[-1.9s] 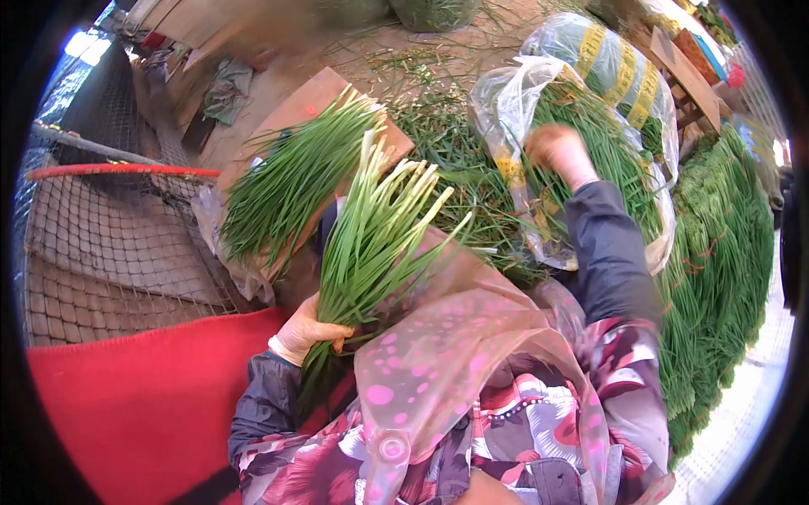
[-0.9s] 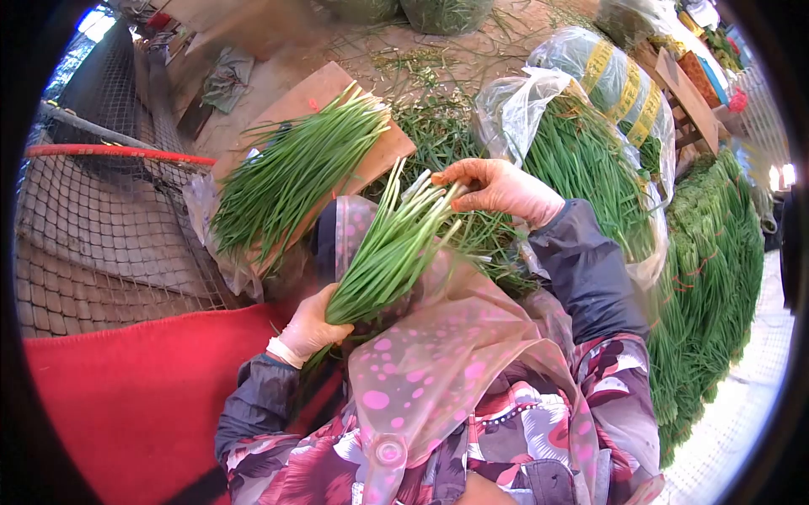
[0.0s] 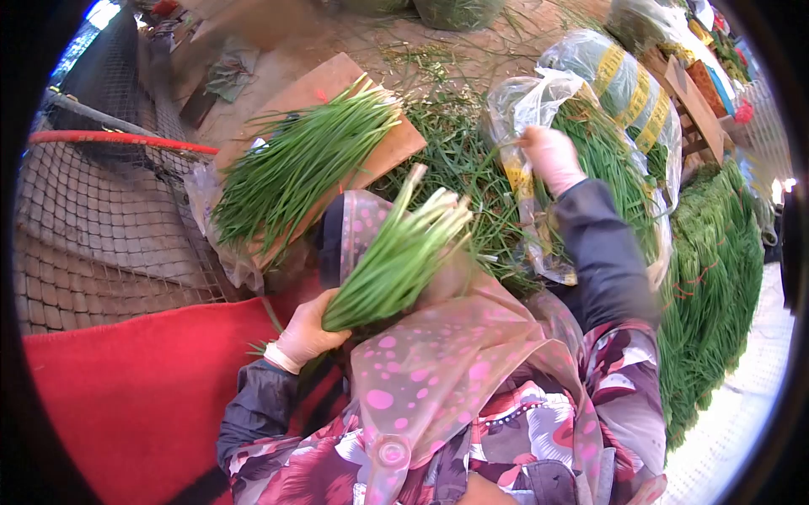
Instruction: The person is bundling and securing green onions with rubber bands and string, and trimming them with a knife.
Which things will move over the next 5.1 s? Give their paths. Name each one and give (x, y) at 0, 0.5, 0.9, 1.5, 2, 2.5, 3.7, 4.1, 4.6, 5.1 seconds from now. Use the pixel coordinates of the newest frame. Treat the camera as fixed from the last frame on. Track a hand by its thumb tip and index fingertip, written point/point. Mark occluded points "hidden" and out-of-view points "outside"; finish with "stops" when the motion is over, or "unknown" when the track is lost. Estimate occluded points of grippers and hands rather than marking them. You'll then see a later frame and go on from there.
bunch of green onions: (392, 263) (330, 212) (307, 159) (334, 152) (344, 153) (315, 166) (315, 166) (315, 166) hidden hidden
single green onion stalk: hidden hidden hidden hidden (385, 109) (434, 61) hidden hidden hidden hidden
single green onion stalk: hidden hidden hidden hidden hidden hidden (282, 206) (192, 176) hidden hidden
left hand: (346, 327)/(348, 293) (318, 320)/(321, 288) (247, 251)/(245, 202) (284, 168)/(283, 130) (340, 162)/(339, 112) (336, 150)/(330, 103) (266, 241)/(274, 247) (292, 186)/(299, 162) (397, 216)/(373, 192) (294, 204)/(292, 182)
right hand: (538, 155)/(537, 155) (450, 225)/(450, 224) (311, 153)/(293, 138) (360, 126)/(358, 132) (399, 85)/(408, 88) (509, 18)/(514, 28) (353, 136)/(326, 120) (381, 144)/(361, 120) (599, 265)/(636, 223) (599, 264)/(629, 221)

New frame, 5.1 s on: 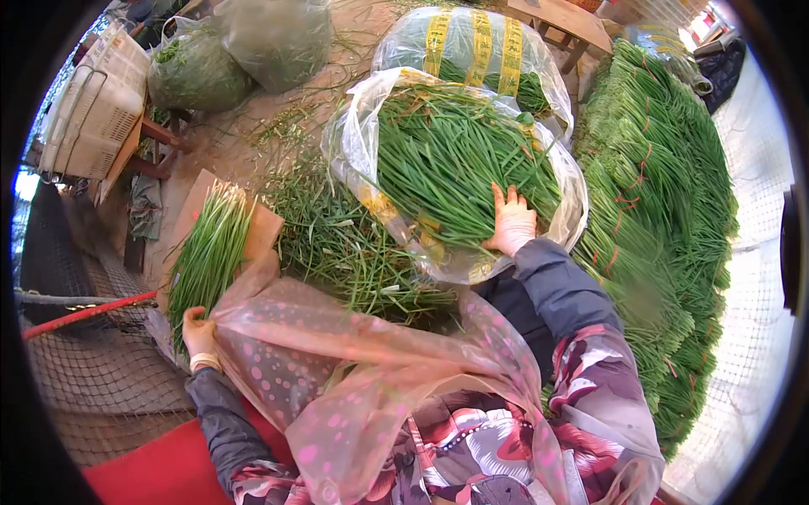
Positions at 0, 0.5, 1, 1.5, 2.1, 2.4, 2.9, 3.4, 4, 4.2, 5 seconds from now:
bunch of green onions: hidden (457, 143) (470, 135) (475, 141) (470, 145) (415, 169) (453, 179) (448, 151) (429, 164) (434, 170) (428, 184)
left hand: (209, 321)/(199, 305) (297, 251)/(298, 225) (475, 234)/(480, 229) (465, 196)/(447, 204) (445, 177)/(455, 176) (424, 183)/(439, 182) (411, 208)/(438, 208) (433, 221)/(445, 214) (454, 219)/(464, 220) (452, 219)/(459, 216) (430, 242)/(447, 228)
right hand: (491, 236)/(499, 176) (516, 173)/(516, 143) (531, 163)/(547, 131) (530, 174)/(536, 142) (519, 144)/(519, 99) (497, 197)/(495, 177) (471, 203)/(465, 193) (516, 119)/(516, 97) (482, 208)/(479, 202) (482, 209)/(474, 212) (454, 255)/(464, 234)

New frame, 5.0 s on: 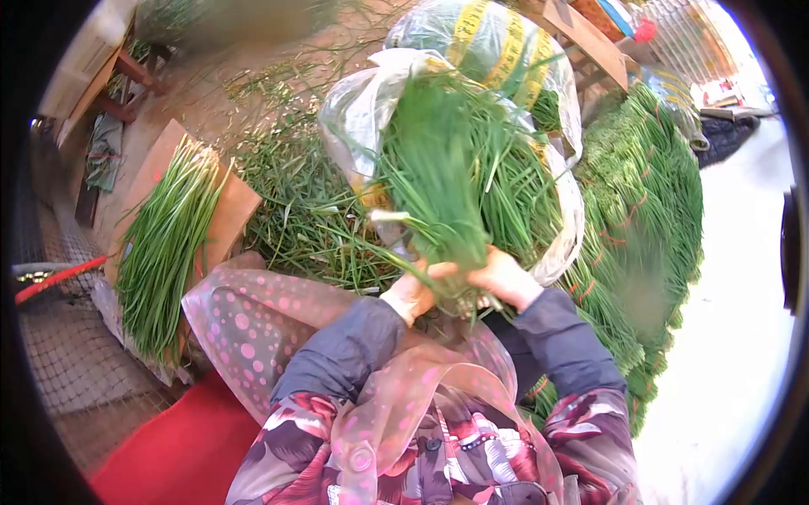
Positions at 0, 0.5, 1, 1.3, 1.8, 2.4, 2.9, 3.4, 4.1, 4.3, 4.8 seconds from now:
bunch of green onions: (442, 196) (464, 187) (464, 140) (459, 134) (450, 134) (339, 145) (310, 228) (289, 292) (303, 319) (293, 331) (262, 337)
left hand: (441, 264)/(454, 247) (463, 236)/(470, 233) (431, 221)/(432, 216) (428, 193)/(430, 189) (421, 226)/(434, 194) (333, 237)/(357, 210) (291, 321)/(286, 292) (292, 352)/(312, 338) (315, 416)/(307, 381) (290, 434)/(279, 395) (250, 411)/(237, 384)
right hand: (458, 278)/(467, 254) (512, 240)/(503, 211) (477, 169)/(479, 173) (468, 158)/(477, 156) (438, 277)/(471, 213) (315, 300)/(310, 201) (309, 263)/(293, 227) (344, 431)/(309, 404) (326, 242)/(315, 219) (349, 178)/(342, 170) (285, 288)/(281, 245)

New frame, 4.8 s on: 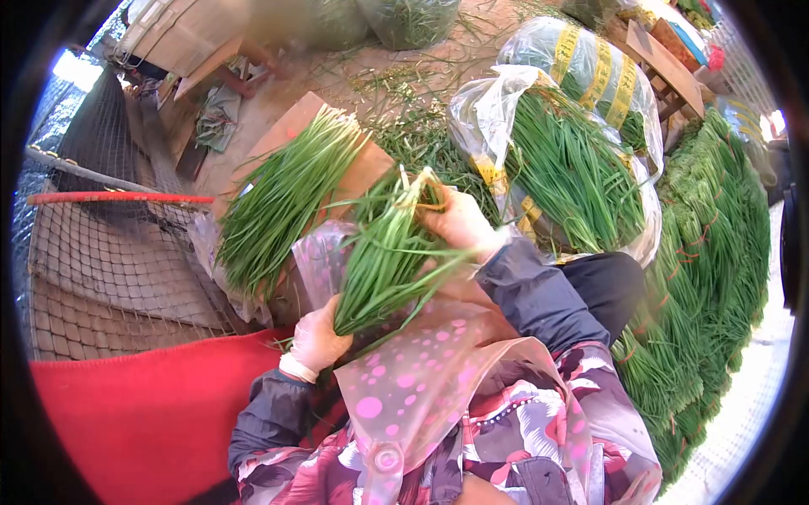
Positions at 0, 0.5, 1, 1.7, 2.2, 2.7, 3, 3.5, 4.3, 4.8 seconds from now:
bunch of green onions: (383, 263) (382, 300) (374, 303) (373, 302) (379, 289) (398, 293) (404, 290) (391, 303) (393, 295) (386, 287)
left hand: (349, 326)/(347, 296) (326, 336)/(332, 297) (311, 326)/(327, 293) (308, 339)/(318, 300) (328, 333)/(328, 295) (359, 344)/(351, 314) (367, 345)/(361, 315) (354, 349)/(346, 316) (364, 358)/(357, 308) (355, 360)/(360, 329)
right hand: (425, 213)/(428, 180) (478, 195)/(474, 191) (466, 221)/(468, 218) (517, 190)/(517, 187) (450, 253)/(450, 240) (449, 253)/(442, 237) (448, 248)/(440, 240) (483, 189)/(479, 194) (471, 193)/(463, 199) (537, 146)/(529, 136)

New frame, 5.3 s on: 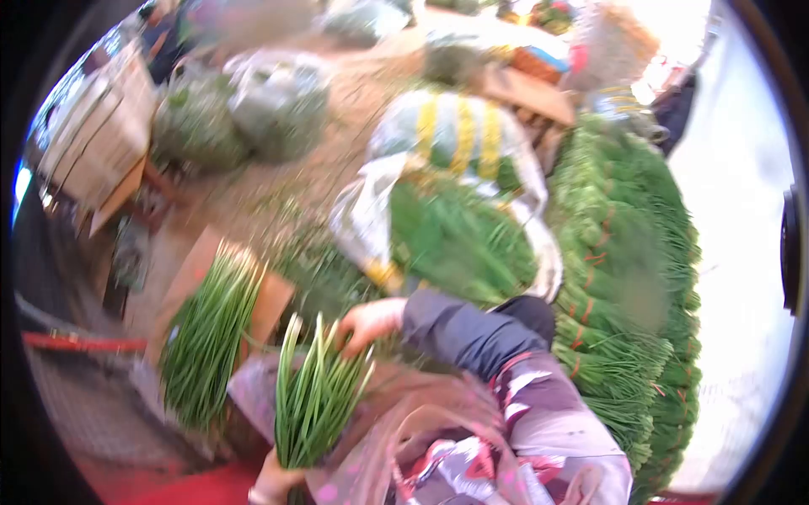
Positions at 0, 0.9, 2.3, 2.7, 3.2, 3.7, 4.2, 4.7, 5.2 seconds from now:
bunch of green onions: (316, 398) (273, 431) (252, 387) (271, 388) (285, 398) (288, 415) (299, 420) (304, 420) (302, 414)
left hand: (316, 483)/(304, 444) (289, 490)/(292, 472) (284, 460)/(283, 438) (303, 458)/(300, 441) (308, 473)/(304, 452) (293, 491)/(288, 468) (303, 486)/(298, 464) (305, 486)/(297, 454) (312, 473)/(295, 440)
right hand: (342, 375)/(329, 362) (381, 287)/(369, 269) (324, 342)/(319, 355) (305, 395)/(310, 379) (311, 323)/(308, 330) (369, 265)/(368, 261) (314, 360)/(311, 361) (341, 299)/(337, 305) (314, 387)/(315, 350)

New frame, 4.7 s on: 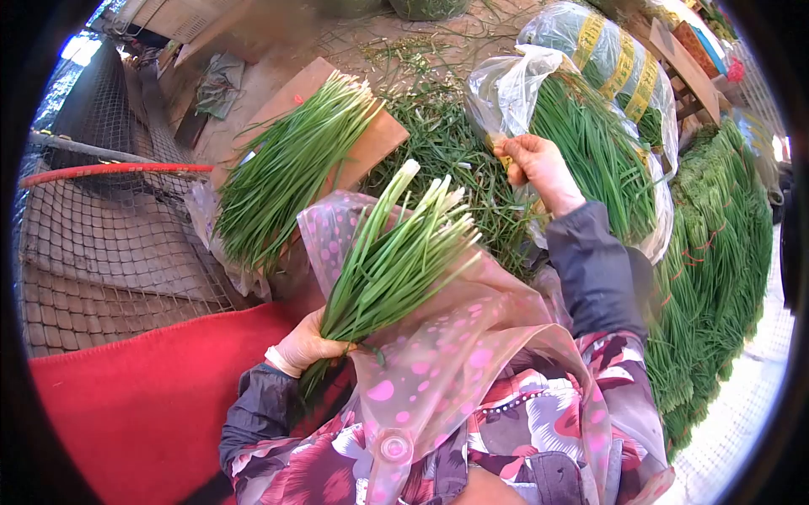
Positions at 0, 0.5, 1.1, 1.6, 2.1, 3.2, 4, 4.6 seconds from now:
bunch of green onions: (392, 268) (394, 260) (392, 271) (387, 270) (395, 266) (338, 222) (352, 191) (357, 185)
left hand: (355, 344)/(363, 305) (370, 332)/(368, 287) (356, 343)/(361, 305) (354, 344)/(363, 298) (354, 351)/(361, 314) (326, 324)/(346, 313) (315, 325)/(349, 323) (321, 345)/(369, 331)
right hand: (500, 150)/(489, 156) (426, 235)/(442, 194) (486, 163)/(478, 158) (413, 178)/(417, 188) (488, 116)/(480, 124) (447, 180)/(446, 115) (417, 274)/(398, 231) (406, 181)/(399, 141)

